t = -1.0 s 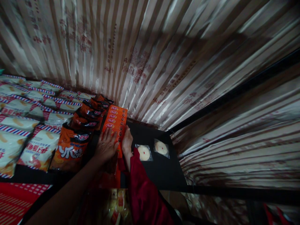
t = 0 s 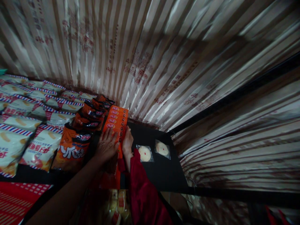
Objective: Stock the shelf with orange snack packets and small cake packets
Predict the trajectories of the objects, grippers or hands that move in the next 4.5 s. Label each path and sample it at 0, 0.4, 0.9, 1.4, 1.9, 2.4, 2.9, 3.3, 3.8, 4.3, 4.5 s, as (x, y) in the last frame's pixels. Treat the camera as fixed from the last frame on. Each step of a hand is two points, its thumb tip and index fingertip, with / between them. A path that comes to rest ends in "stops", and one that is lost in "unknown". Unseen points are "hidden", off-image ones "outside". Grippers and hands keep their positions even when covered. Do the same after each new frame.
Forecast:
right hand: (130, 129)/(127, 126) (129, 129)/(126, 126) (128, 129)/(126, 126) (128, 129)/(125, 126) (126, 128)/(124, 126) (125, 128)/(125, 126) (125, 129)/(125, 126) (128, 129)/(125, 125) (130, 138)/(128, 133) (127, 138)/(125, 133) (127, 138)/(124, 133)

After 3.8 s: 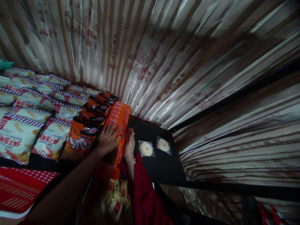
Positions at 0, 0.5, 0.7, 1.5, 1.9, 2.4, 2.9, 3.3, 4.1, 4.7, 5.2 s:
left hand: (119, 136)/(119, 127) (119, 137)/(119, 127) (120, 137)/(119, 127) (120, 136)/(119, 127) (120, 136)/(119, 127) (123, 139)/(124, 131) (123, 143)/(125, 136) stops
right hand: (134, 133)/(131, 128) (131, 133)/(128, 129) (130, 133)/(128, 129) (132, 141)/(130, 135) (131, 141)/(129, 135) (131, 141)/(128, 135) (131, 141)/(128, 135) (133, 134)/(131, 130) (132, 132)/(129, 129) (131, 132)/(128, 128) (136, 139)/(130, 134)

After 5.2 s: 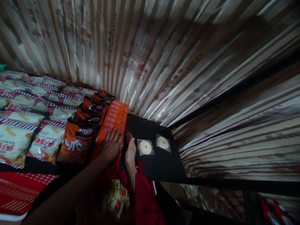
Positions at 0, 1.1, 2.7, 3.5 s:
left hand: (122, 144)/(123, 134) (125, 150)/(128, 144) unknown
right hand: (134, 138)/(128, 133) (138, 164)/(128, 157) (121, 214)/(119, 208) (139, 194)/(139, 190)

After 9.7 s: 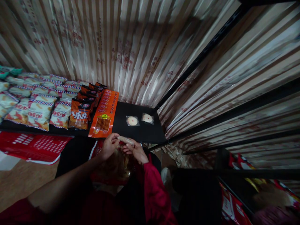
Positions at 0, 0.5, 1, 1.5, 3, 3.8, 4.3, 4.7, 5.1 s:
small round cake in clear wrapper: (126, 140) (125, 137) (125, 133) (124, 128) (126, 104) (125, 101) (124, 99) stops
left hand: (120, 141)/(119, 137) (119, 137)/(120, 135) (118, 132)/(122, 131) (117, 126)/(122, 124) (124, 111)/(126, 105) (124, 110)/(126, 103) stops
right hand: (126, 144)/(125, 140) (127, 143)/(127, 131) (132, 134)/(130, 129) (128, 128)/(131, 124) (128, 106)/(128, 107) (127, 104)/(127, 104) (127, 102)/(126, 102) (127, 102)/(127, 101) (127, 102)/(128, 100)

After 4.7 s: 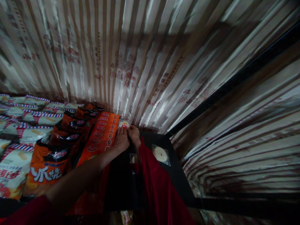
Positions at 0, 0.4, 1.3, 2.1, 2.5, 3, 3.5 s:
small round cake in clear wrapper: (134, 159) (134, 159) (134, 159) (140, 164) (138, 181) (134, 194) (132, 207)
left hand: (125, 139)/(125, 129) (126, 139)/(125, 129) (125, 140)/(126, 131) (141, 172)/(143, 160) (145, 204)/(142, 174) (135, 212)/(138, 192) outside/(135, 205)
right hand: (128, 129)/(128, 127) (128, 129)/(130, 126) (128, 130)/(130, 126) (142, 151)/(138, 147) (141, 166)/(136, 163) (138, 184)/(133, 181) (132, 195)/(128, 193)

